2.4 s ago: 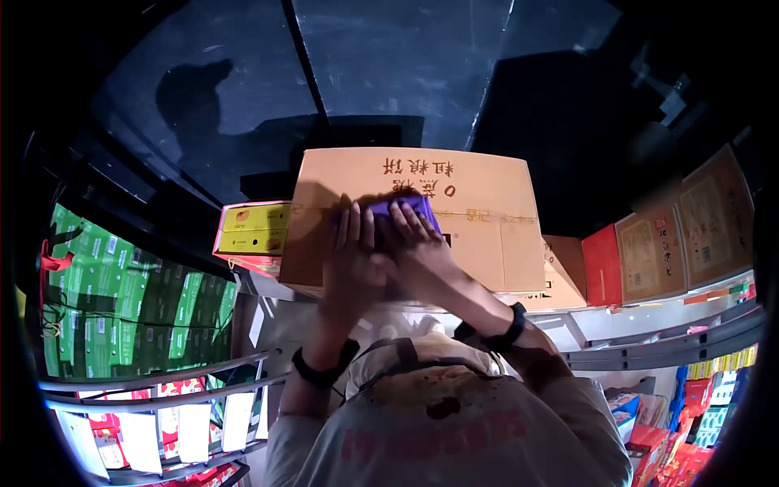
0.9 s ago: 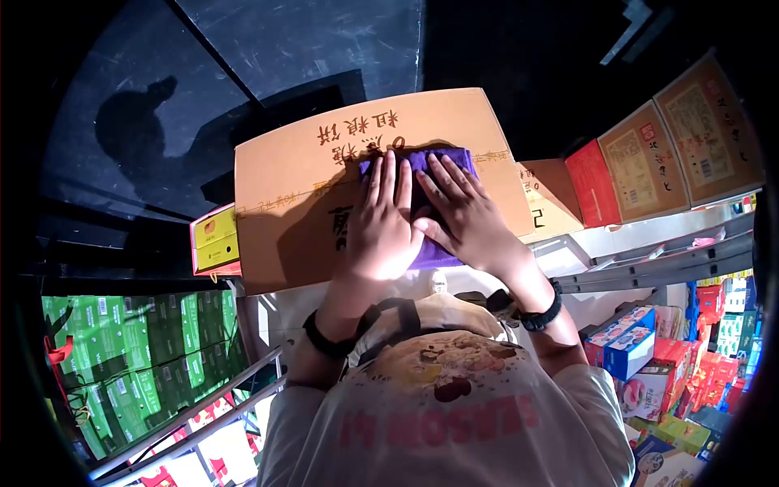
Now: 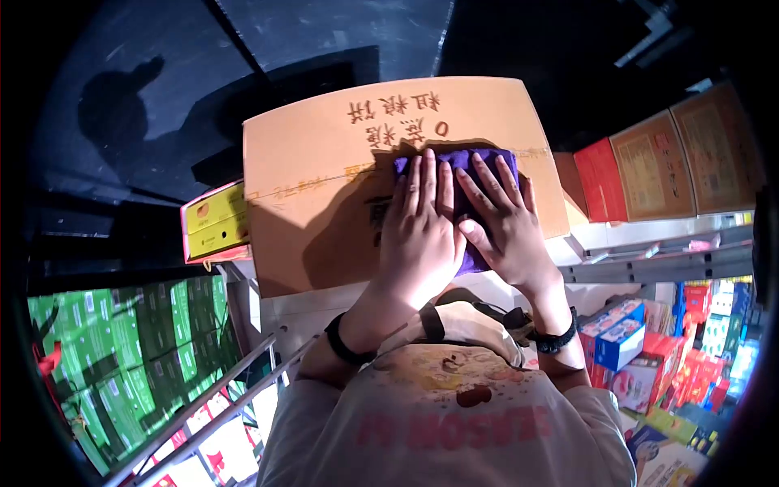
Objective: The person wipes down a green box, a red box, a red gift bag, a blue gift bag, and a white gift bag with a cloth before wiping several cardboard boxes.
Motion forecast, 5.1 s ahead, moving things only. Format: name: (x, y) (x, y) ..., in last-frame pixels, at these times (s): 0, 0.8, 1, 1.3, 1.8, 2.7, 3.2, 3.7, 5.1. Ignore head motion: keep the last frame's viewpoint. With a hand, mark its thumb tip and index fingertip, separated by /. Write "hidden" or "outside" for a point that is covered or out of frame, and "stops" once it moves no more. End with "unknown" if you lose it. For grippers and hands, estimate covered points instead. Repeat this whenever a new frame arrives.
purple cloth: (455, 207) (579, 181) (571, 182) (532, 204) (515, 196) (536, 176) (557, 199) (560, 208) (521, 214)
left hand: (458, 213)/(443, 162) (584, 206)/(575, 173) (575, 205)/(570, 181) (533, 218)/(534, 198) (513, 214)/(506, 192) (539, 191)/(539, 171) (553, 214)/(557, 191) (553, 227)/(563, 203) (515, 250)/(520, 215)
right hand: (459, 219)/(464, 169) (588, 202)/(585, 180) (575, 202)/(572, 183) (541, 225)/(539, 201) (517, 211)/(513, 188) (540, 189)/(539, 171) (556, 213)/(562, 194) (555, 223)/(565, 203) (514, 235)/(517, 211)

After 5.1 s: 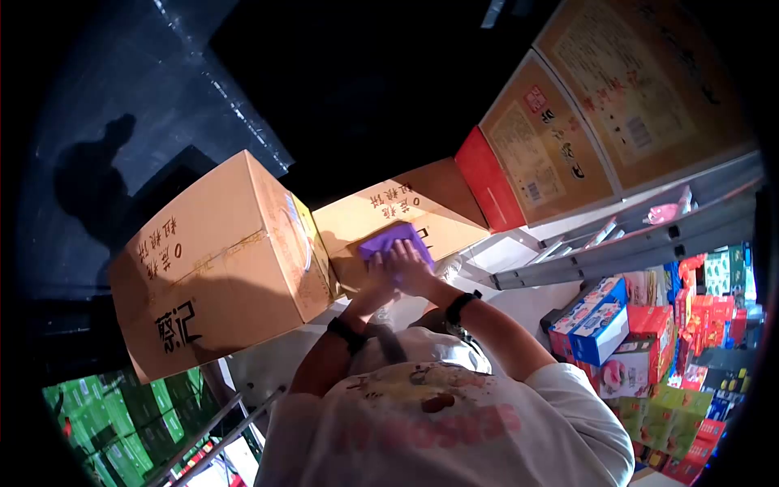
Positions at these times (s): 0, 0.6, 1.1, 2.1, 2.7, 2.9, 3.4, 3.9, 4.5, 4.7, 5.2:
purple cloth: (394, 251) (424, 237) (401, 265) (401, 258) (433, 227) (456, 233) (434, 200) (379, 240) (402, 245) (364, 260) (430, 234)
left hand: (398, 291)/(392, 253) (418, 264)/(419, 236) (415, 299)/(397, 265) (407, 295)/(397, 259) (427, 266)/(429, 224) (447, 269)/(451, 229) (437, 223)/(427, 195) (403, 276)/(378, 240) (401, 277)/(393, 246) (371, 283)/(357, 263) (427, 272)/(424, 234)
right hand: (390, 276)/(387, 249) (420, 263)/(420, 233) (408, 284)/(398, 263) (400, 283)/(396, 258) (432, 250)/(430, 223) (454, 253)/(456, 227) (434, 217)/(431, 192) (390, 260)/(379, 236) (405, 268)/(400, 244) (368, 280)/(358, 259) (428, 262)/(430, 231)

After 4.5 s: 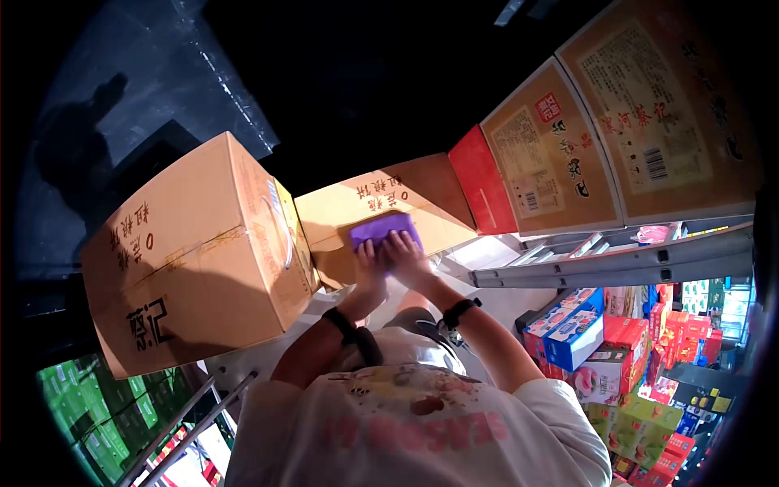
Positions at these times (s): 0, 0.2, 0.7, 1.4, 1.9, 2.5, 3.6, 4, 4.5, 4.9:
purple cloth: (386, 240) (346, 252) (416, 230) (398, 195) (427, 182) (380, 191) (419, 225) (345, 261) (347, 230) (400, 228)
left hand: (382, 272)/(377, 240) (350, 275)/(338, 254) (410, 269)/(410, 230) (405, 211)/(394, 180) (433, 200)/(430, 164) (394, 211)/(376, 184) (414, 259)/(415, 223) (362, 310)/(339, 275) (362, 250)/(341, 227) (410, 267)/(397, 227)
right hand: (387, 263)/(384, 239) (349, 274)/(340, 251) (412, 259)/(417, 227) (401, 202)/(395, 178) (425, 177)/(429, 159) (378, 186)/(382, 160) (421, 234)/(427, 210) (352, 277)/(343, 254) (359, 243)/(347, 219) (402, 250)/(405, 222)

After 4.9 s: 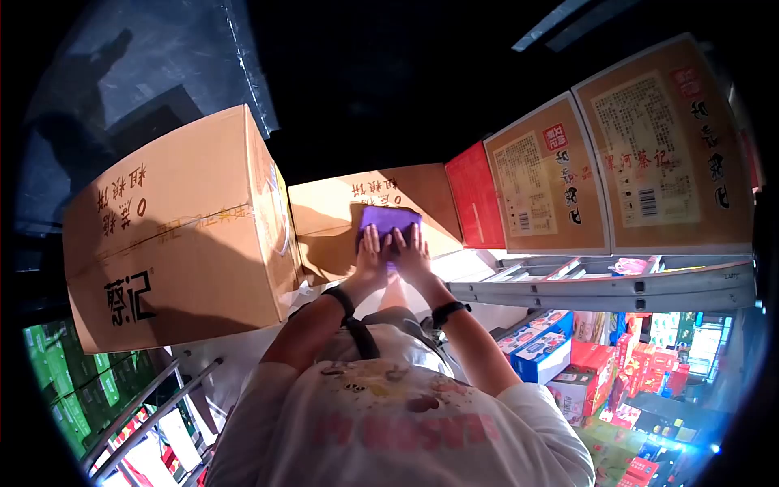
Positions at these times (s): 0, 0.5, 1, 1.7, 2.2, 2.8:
purple cloth: (389, 231) (374, 242) (362, 243) (405, 247) (468, 228) (544, 248)
left hand: (394, 270)/(387, 229) (379, 265)/(372, 241) (361, 291)/(355, 248) (393, 254)/(391, 248) (462, 259)/(472, 223) (533, 286)/(558, 240)
right hand: (389, 253)/(395, 226) (375, 260)/(378, 233) (368, 266)/(372, 239) (418, 249)/(437, 246) (458, 230)/(463, 213) (563, 265)/(569, 262)

